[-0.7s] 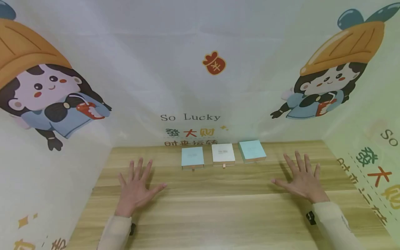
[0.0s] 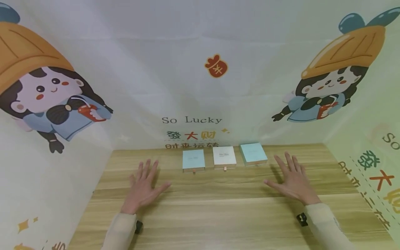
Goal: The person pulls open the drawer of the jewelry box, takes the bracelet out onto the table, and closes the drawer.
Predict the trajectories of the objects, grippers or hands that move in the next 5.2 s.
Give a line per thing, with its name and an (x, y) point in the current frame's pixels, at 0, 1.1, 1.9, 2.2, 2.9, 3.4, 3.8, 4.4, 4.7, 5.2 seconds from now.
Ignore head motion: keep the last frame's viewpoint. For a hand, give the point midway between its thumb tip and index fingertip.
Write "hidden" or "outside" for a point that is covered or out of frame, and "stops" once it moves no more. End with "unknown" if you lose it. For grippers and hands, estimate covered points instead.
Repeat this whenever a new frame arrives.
light blue jewelry box: (193, 160) (193, 160) (193, 160) (193, 160) (193, 161) (191, 164) (189, 169) (188, 176) stops
right hand: (261, 165) (219, 158) (200, 164) (198, 168) (197, 162) (197, 163) (198, 163) (196, 165) stops

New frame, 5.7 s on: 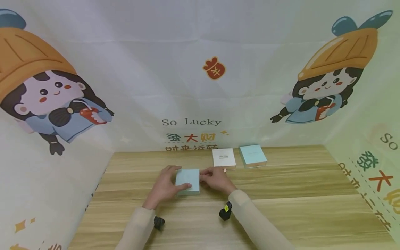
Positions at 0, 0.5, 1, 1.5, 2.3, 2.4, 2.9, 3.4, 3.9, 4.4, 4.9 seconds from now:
left hand: (183, 172) (190, 175) stops
right hand: (196, 172) (196, 177) (196, 178) (196, 178) (200, 178) (201, 178) (204, 178) (207, 178) (208, 178) (209, 178) (212, 179)

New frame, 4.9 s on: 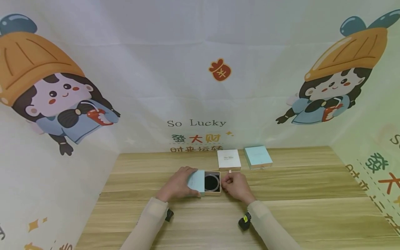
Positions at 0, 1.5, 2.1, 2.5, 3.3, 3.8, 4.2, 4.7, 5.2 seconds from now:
translucent bangle bracelet: (211, 183) (211, 183) (211, 183) (211, 183) (210, 182) (210, 181) (211, 180) (215, 180) (212, 193)
right hand: (217, 179) (221, 176) (211, 175) (204, 178) (202, 177) (200, 178) (201, 177) (204, 176) (200, 186)

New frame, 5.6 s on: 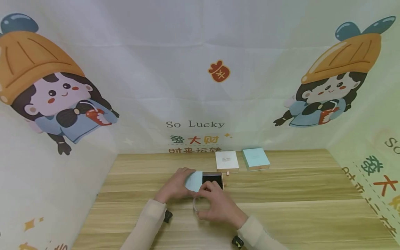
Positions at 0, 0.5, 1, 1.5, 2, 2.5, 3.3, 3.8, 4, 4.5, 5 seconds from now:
translucent bangle bracelet: (201, 206) (194, 223) (194, 231) stops
right hand: (192, 199) (185, 218) (184, 226) (184, 226) (184, 223) (189, 209) (204, 174) (217, 167) (219, 172) (218, 179) (217, 180)

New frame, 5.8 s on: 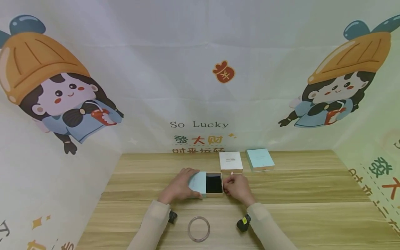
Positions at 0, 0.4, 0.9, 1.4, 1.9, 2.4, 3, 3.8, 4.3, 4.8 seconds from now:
right hand: (218, 181) (217, 180) (211, 181) (206, 181) (203, 181) (203, 181) (204, 176) (197, 174) stops

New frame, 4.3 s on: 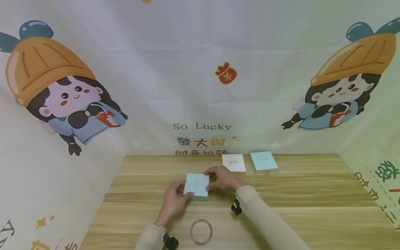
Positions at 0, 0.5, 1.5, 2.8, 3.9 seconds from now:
light blue jewelry box: (196, 186) (196, 185) (188, 184) (185, 183) (185, 183)
left hand: (186, 182) (183, 180) (176, 171) (186, 160) (217, 152)
right hand: (200, 177) (201, 178) (195, 187) (209, 173) (233, 163)

